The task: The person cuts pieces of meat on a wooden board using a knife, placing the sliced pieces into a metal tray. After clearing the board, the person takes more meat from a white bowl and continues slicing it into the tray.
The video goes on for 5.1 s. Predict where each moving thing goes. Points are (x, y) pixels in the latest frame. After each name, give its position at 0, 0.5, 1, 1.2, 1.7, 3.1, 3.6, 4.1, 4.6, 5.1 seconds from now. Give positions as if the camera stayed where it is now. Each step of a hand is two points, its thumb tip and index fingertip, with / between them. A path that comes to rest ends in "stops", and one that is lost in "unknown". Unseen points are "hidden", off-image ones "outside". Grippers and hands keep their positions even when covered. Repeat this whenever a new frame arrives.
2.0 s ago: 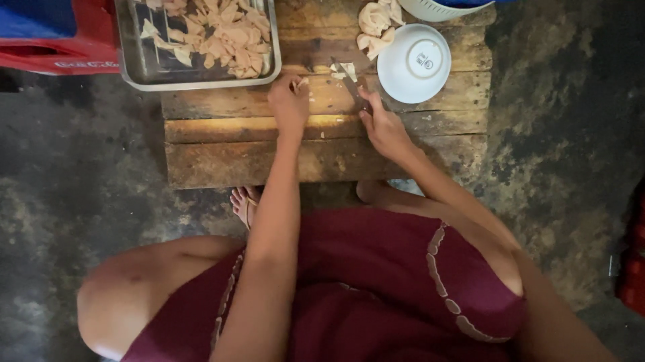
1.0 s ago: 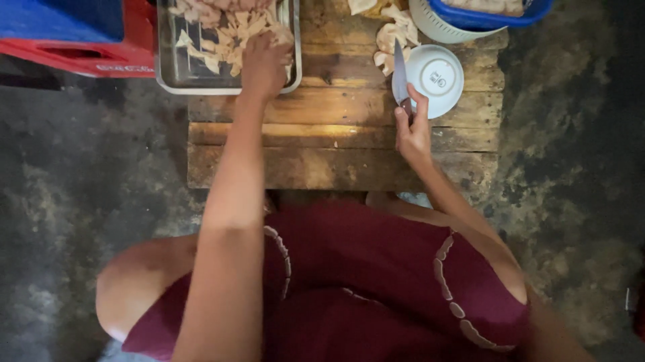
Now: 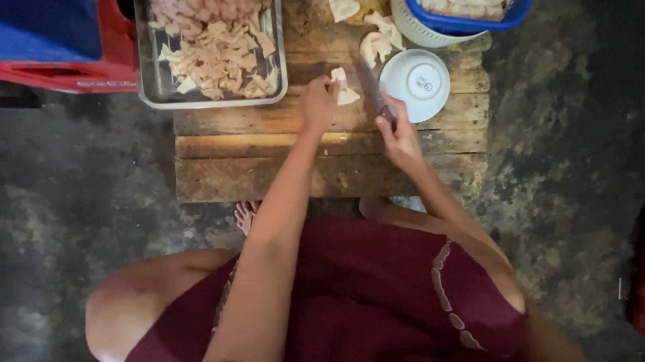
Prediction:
kitchen knife with brown handle: (376, 95) (353, 105) (356, 105) (342, 100) (368, 110) (344, 113) (345, 115) (334, 112) (351, 110) (349, 114)
pale folded piece of meat: (344, 87) (333, 95) (335, 100) (333, 99) (339, 104) (327, 103) (325, 113) (324, 111) (321, 84) (332, 98)
left hand: (341, 82)/(335, 87) (321, 94)/(317, 85) (320, 98)/(328, 93) (318, 101)/(328, 93) (330, 103)/(325, 99) (318, 107)/(321, 98) (315, 112)/(314, 104) (327, 115)/(310, 104) (318, 86)/(315, 82) (323, 97)/(321, 93)
right hand: (383, 117)/(391, 92) (365, 129)/(364, 106) (369, 120)/(367, 101) (358, 118)/(350, 104) (379, 133)/(373, 110) (361, 136)/(352, 119) (359, 136)/(353, 114) (359, 142)/(346, 114) (364, 135)/(362, 114) (362, 135)/(351, 113)

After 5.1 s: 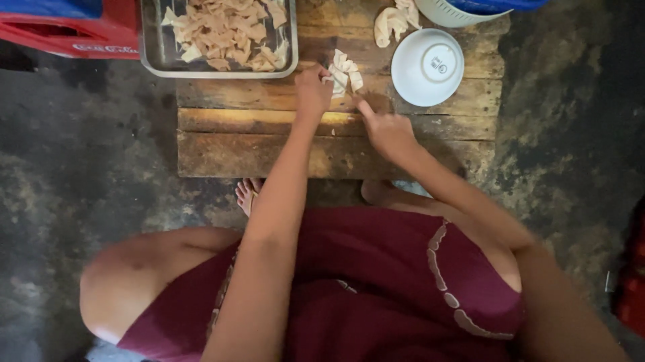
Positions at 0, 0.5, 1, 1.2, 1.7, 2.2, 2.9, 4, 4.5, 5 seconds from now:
kitchen knife with brown handle: (355, 98) (358, 91) (341, 90) (354, 103) (342, 101) (338, 101) (386, 82) (373, 57) (390, 58) (357, 54)
pale folded piece of meat: (338, 80) (321, 80) (326, 80) (325, 95) (327, 86) (320, 81) (350, 68) hidden hidden hidden
pale flat triangular piece of meat: hidden hidden hidden hidden hidden hidden hidden (345, 28) (348, 39) (362, 51)
left hand: (328, 80)/(325, 75) (316, 82)/(311, 82) (318, 85)/(313, 79) (316, 87)/(314, 88) (320, 95)/(313, 97) (317, 88)/(311, 83) (348, 65)/(337, 50) (335, 22)/(342, 1) (346, 41)/(339, 41) (356, 68)/(343, 47)
right hand: (366, 121)/(356, 96) (371, 115)/(369, 94) (354, 112)/(342, 90) (370, 127)/(364, 105) (359, 120)/(345, 103) (355, 123)/(351, 106) (387, 111)/(393, 87) (379, 78)/(375, 56) (388, 67)/(397, 63) (365, 77)/(378, 39)

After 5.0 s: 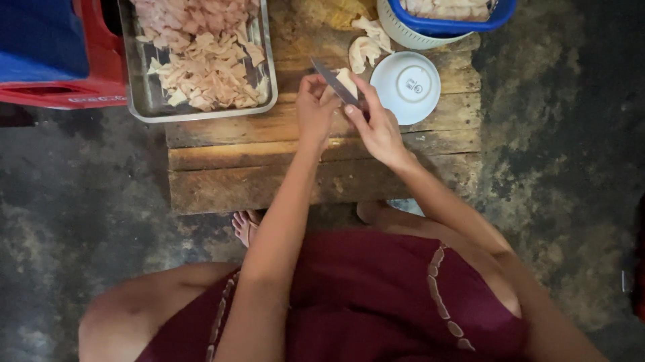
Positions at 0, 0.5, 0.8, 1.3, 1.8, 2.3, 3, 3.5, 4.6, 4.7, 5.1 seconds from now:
kitchen knife with brown handle: (340, 88) (355, 82) (348, 91) (368, 88) (353, 88) (508, 90) (364, 108) (351, 113) (324, 121) (312, 117) (320, 120)
pale flat triangular piece of meat: (346, 83) (343, 95) (341, 96) (345, 97) (342, 100) (333, 106) (326, 101) (320, 104) (312, 108) (308, 108) (324, 96)
left hand: (342, 98)/(328, 81) (343, 103)/(330, 81) (345, 105)/(331, 79) (343, 107)/(331, 78) (343, 108)/(330, 79) (329, 109)/(332, 93) (316, 100)/(311, 92) (307, 102)/(306, 96) (303, 112)/(301, 111) (300, 113)/(298, 113) (297, 110)/(292, 111)
right hand: (350, 109)/(358, 73) (364, 102)/(361, 79) (354, 112)/(356, 80) (372, 101)/(368, 81) (362, 109)/(357, 87) (500, 95)/(488, 95) (370, 121)/(367, 100) (376, 141)/(358, 117) (347, 140)/(323, 118) (343, 141)/(321, 120) (341, 143)/(329, 123)

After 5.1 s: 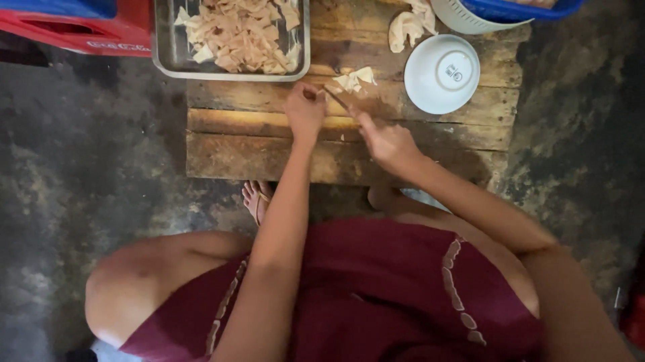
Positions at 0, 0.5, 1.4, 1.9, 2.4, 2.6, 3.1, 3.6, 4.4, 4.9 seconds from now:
kitchen knife with brown handle: (346, 107) (386, 95) (396, 75) (405, 81) (387, 92) (381, 91) (346, 82) (391, 113) (388, 72) (365, 101)
pale curved strip of meat: (404, 29) (404, 29) (363, 61) (353, 76) (358, 80) (357, 79) (350, 71) (355, 85) stops
left hand: (321, 92)/(315, 93) (342, 88)/(340, 76) (347, 61)/(346, 44) (341, 85)/(338, 76) (336, 80)/(334, 72) (340, 85)/(343, 69) (331, 80)/(325, 77) (331, 87)/(329, 77) (326, 92)/(328, 79) (341, 87)/(339, 81)
right hand: (365, 133)/(355, 110) (393, 117)/(394, 92) (405, 105)/(410, 77) (410, 110)/(415, 86) (396, 120)/(393, 95) (393, 120)/(392, 94) (368, 107)/(351, 80) (413, 143)/(401, 115) (397, 100)/(396, 73) (383, 130)/(373, 107)

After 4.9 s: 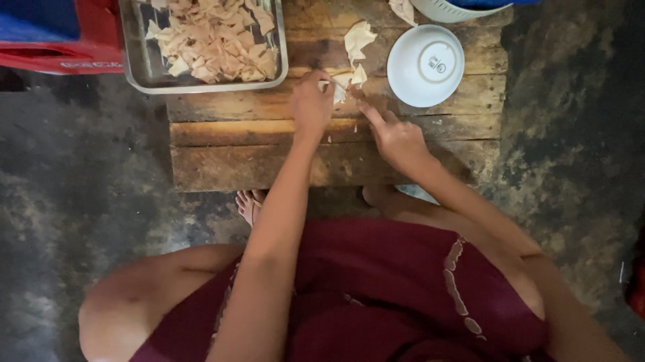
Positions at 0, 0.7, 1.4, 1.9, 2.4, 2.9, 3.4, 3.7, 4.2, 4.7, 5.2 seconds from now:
kitchen knife with brown handle: (355, 98) (355, 100) (363, 95) (347, 104) (358, 84) (335, 98) (339, 107) (335, 109) (394, 77) (364, 93) (424, 71)
pale curved strip of meat: (338, 85) (329, 87) (335, 90) (328, 88) (327, 93) (325, 87) (322, 97) (319, 94) (358, 72) (264, 57) hidden
pale meat offcut: (359, 39) (359, 39) (359, 39) (359, 39) (359, 39) (359, 39) (359, 39) (359, 39) (359, 39) (359, 39) (366, 51)
left hand: (329, 83)/(327, 77) (320, 85)/(316, 86) (325, 89)/(323, 82) (319, 89)/(313, 87) (318, 91)/(315, 85) (317, 95)/(313, 90) (309, 90)/(306, 90) (308, 94)/(305, 93) (357, 67)/(351, 58) (297, 68)/(297, 60) (368, 54)/(365, 53)
right hand: (375, 127)/(364, 104) (372, 125)/(364, 104) (365, 121)/(363, 95) (363, 129)/(351, 110) (370, 114)/(368, 90) (359, 118)/(338, 95) (361, 130)/(354, 109) (357, 133)/(340, 111) (397, 108)/(401, 79) (380, 117)/(376, 92) (417, 106)/(430, 74)

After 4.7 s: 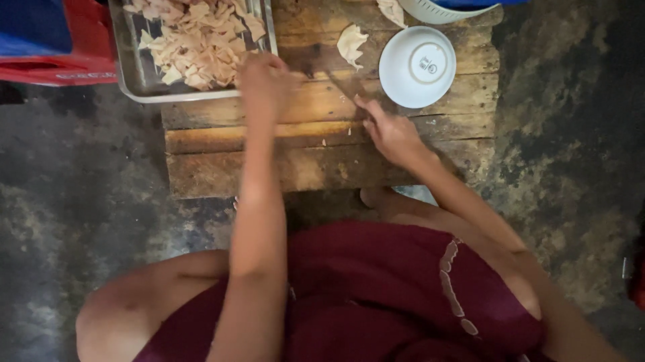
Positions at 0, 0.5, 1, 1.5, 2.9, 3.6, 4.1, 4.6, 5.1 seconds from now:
kitchen knife with brown handle: (352, 99) (411, 75) (358, 94) (341, 104) (352, 76) (355, 88) (352, 95) (354, 106) (360, 82)
pale meat offcut: (352, 44) (352, 58) (318, 81) (316, 89) (327, 96) (350, 89) (345, 78) (337, 79) (338, 68)
left hand: (285, 77)/(284, 69) (356, 60)/(354, 58) (309, 91)/(309, 78) (313, 95)/(305, 88) (317, 90)/(313, 84) (337, 81)/(339, 70) (340, 74)/(333, 72) (330, 94)/(329, 89) (327, 86)/(329, 69)
right hand: (369, 122)/(364, 97) (404, 109)/(415, 78) (368, 123)/(365, 95) (357, 129)/(345, 104) (374, 111)/(350, 87) (369, 139)/(376, 111) (366, 132)/(372, 108) (366, 126)/(370, 104) (459, 177)/(444, 147)

